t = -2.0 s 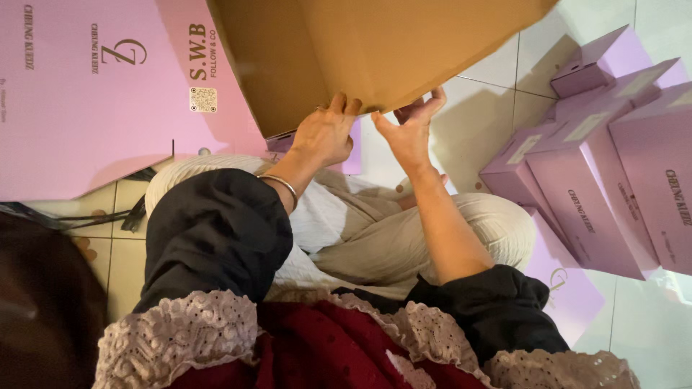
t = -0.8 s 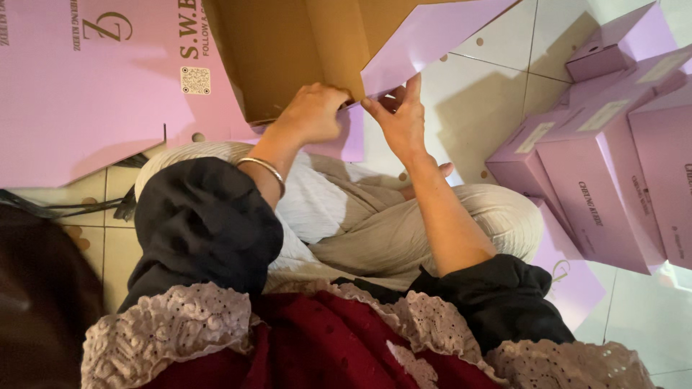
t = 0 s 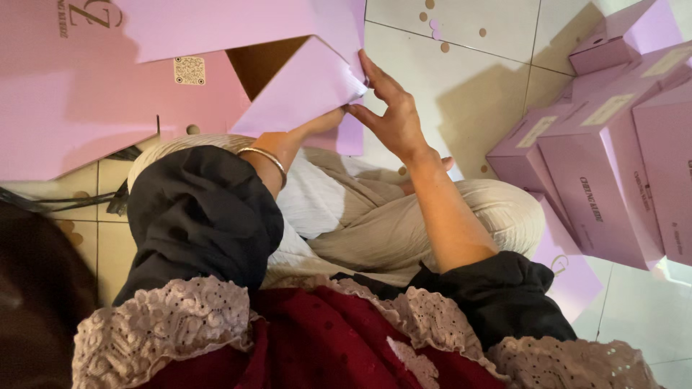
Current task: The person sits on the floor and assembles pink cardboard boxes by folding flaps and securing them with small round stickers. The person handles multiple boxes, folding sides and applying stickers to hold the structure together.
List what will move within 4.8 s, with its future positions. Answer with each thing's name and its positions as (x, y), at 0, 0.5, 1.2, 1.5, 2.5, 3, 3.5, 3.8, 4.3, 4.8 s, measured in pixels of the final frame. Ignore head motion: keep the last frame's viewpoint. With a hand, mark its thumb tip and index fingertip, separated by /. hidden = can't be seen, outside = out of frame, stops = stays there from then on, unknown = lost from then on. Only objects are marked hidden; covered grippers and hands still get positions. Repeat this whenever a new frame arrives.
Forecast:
pink cardboard box: (283, 49) (275, 39) (297, 43) (343, 73) (283, 62) (296, 54) (316, 56) (322, 42) (337, 39) (317, 43)
left hand: (346, 90)/(350, 76) (346, 68)/(343, 64) (386, 58)/(375, 74) (350, 54)/(355, 56) (313, 23)/(321, 5) (352, 92)/(363, 82) (344, 87)/(360, 77) (342, 100)/(359, 94) (356, 107)/(361, 105) (355, 104)/(356, 100)
right hand: (351, 112)/(363, 54) (355, 105)/(368, 49) (372, 75)/(403, 51) (381, 72)/(408, 51) (391, 75)/(403, 50) (361, 98)/(397, 41) (371, 90)/(386, 52) (395, 75)/(381, 76) (419, 64)/(438, 52) (368, 87)/(407, 51)

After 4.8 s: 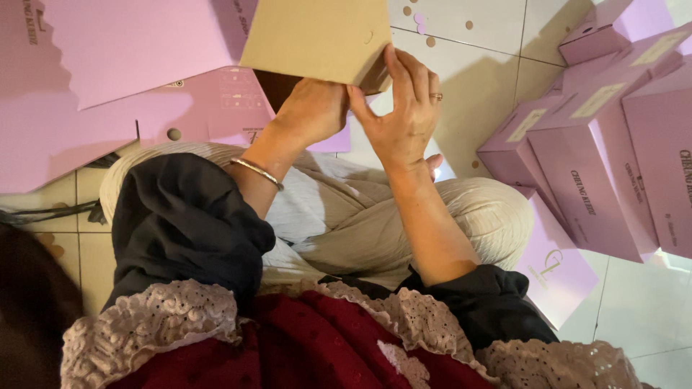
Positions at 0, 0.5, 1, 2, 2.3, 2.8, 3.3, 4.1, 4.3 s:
pink cardboard box: (301, 41) (347, 44) (340, 46) (340, 47) (350, 49) (348, 50) (348, 51) (324, 44) (318, 40)
left hand: (344, 102)/(345, 98) (338, 106)/(343, 108) (344, 102)/(352, 100) (343, 89)/(344, 91) (332, 92)/(333, 95) (329, 87)/(328, 92) (334, 90)/(335, 94) (326, 74)/(327, 78) (321, 71)/(322, 75)
right hand: (354, 84)/(392, 46) (423, 60)/(424, 71) (407, 65)/(403, 86) (354, 97)/(371, 100) (348, 106)/(337, 119) (349, 112)/(340, 116) (341, 106)/(331, 119) (340, 111)/(334, 115) (336, 108)/(340, 93)

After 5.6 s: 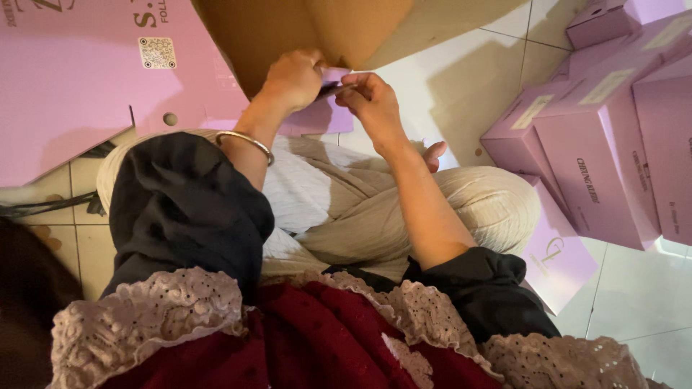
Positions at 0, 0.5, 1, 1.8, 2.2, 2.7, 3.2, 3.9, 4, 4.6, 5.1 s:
pink cardboard box: (319, 30) (316, 29) (306, 33) (279, 39) (274, 40) (271, 41) (270, 39) (265, 32) (270, 33) (314, 24) (331, 25)
left hand: (320, 66)/(321, 69) (324, 64)/(330, 66) (327, 73)/(328, 77) (339, 80)/(334, 82) (340, 76)/(336, 81) (335, 90)/(333, 84) (333, 94)/(340, 84) (329, 85)/(331, 66) (326, 84)/(327, 69) (334, 88)/(335, 76) (328, 86)/(327, 87)
right hand: (344, 91)/(343, 82) (349, 94)/(360, 77) (353, 98)/(367, 82) (351, 103)/(369, 86) (347, 103)/(363, 86) (345, 101)/(360, 82) (342, 95)/(358, 78) (345, 83)/(359, 67) (344, 82)/(360, 67) (351, 82)/(353, 73) (344, 89)/(346, 82)

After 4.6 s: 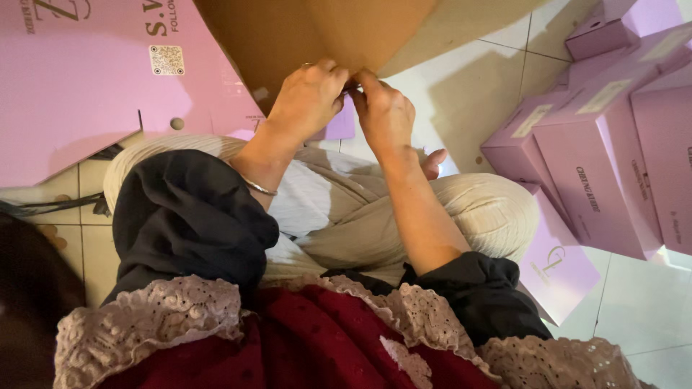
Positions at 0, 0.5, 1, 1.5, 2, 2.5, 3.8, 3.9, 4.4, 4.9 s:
pink cardboard box: (319, 35) (335, 36) (337, 33) (341, 28) (345, 25) (363, 18) (355, 29) (354, 29) (357, 24) (384, 27)
left hand: (337, 97)/(338, 85) (332, 94)/(331, 95) (326, 99)/(330, 95) (326, 100)/(328, 96) (332, 97)/(330, 93) (339, 52)/(329, 31) (236, 12)/outside (256, 26)/outside (287, 46)/(293, 22) (280, 88)/(287, 52)
right hand: (354, 91)/(356, 83) (348, 98)/(349, 91) (344, 101)/(345, 95) (342, 97)/(346, 86) (342, 99)/(344, 93) (362, 89)/(360, 86) (413, 74)/(395, 63) (411, 66)/(396, 58) (330, 101)/(358, 79) (413, 58)/(425, 60)

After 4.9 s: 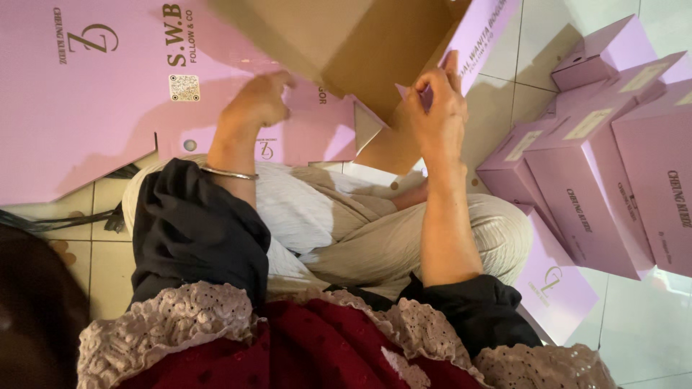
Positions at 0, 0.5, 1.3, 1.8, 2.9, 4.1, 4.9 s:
pink cardboard box: (384, 59) (418, 67) (377, 56) (350, 53) (325, 78) (289, 73) (280, 71)
left hand: (284, 112)/(292, 80) (299, 141)/(299, 69) (340, 80)/(304, 10) (328, 74)/(306, 19) (338, 122)/(343, 122) (349, 118)/(334, 121) (341, 121)/(335, 120)
right hand: (411, 87)/(422, 88) (479, 59)/(488, 68) (482, 78)/(449, 52) (379, 95)/(398, 87) (356, 117)/(375, 72) (358, 129)/(341, 132) (357, 123)/(360, 126)

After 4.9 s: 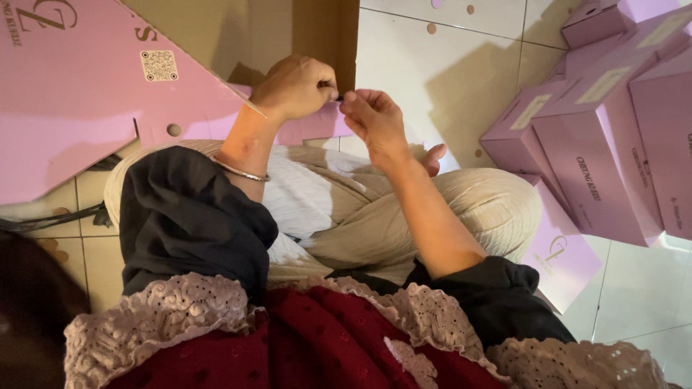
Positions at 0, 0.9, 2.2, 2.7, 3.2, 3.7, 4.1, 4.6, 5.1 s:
pink cardboard box: (265, 41) (267, 41) (227, 56) (214, 68) (212, 72) (220, 63) (213, 70) stops
left hand: (335, 93)/(328, 93) (329, 82)/(330, 86) (336, 83)/(333, 83) (334, 75)/(331, 79) (338, 68)/(328, 75) (339, 70)/(327, 77) (338, 72)/(327, 80) (335, 80)/(330, 84) (333, 81)/(332, 80)
right hand: (352, 95)/(355, 99) (347, 111)/(333, 108) (340, 114)/(341, 114) (342, 110)/(341, 110) (343, 106)/(343, 103) (338, 103)/(348, 89) (338, 107)/(345, 93) (336, 109)/(344, 100) (337, 103)/(359, 95)

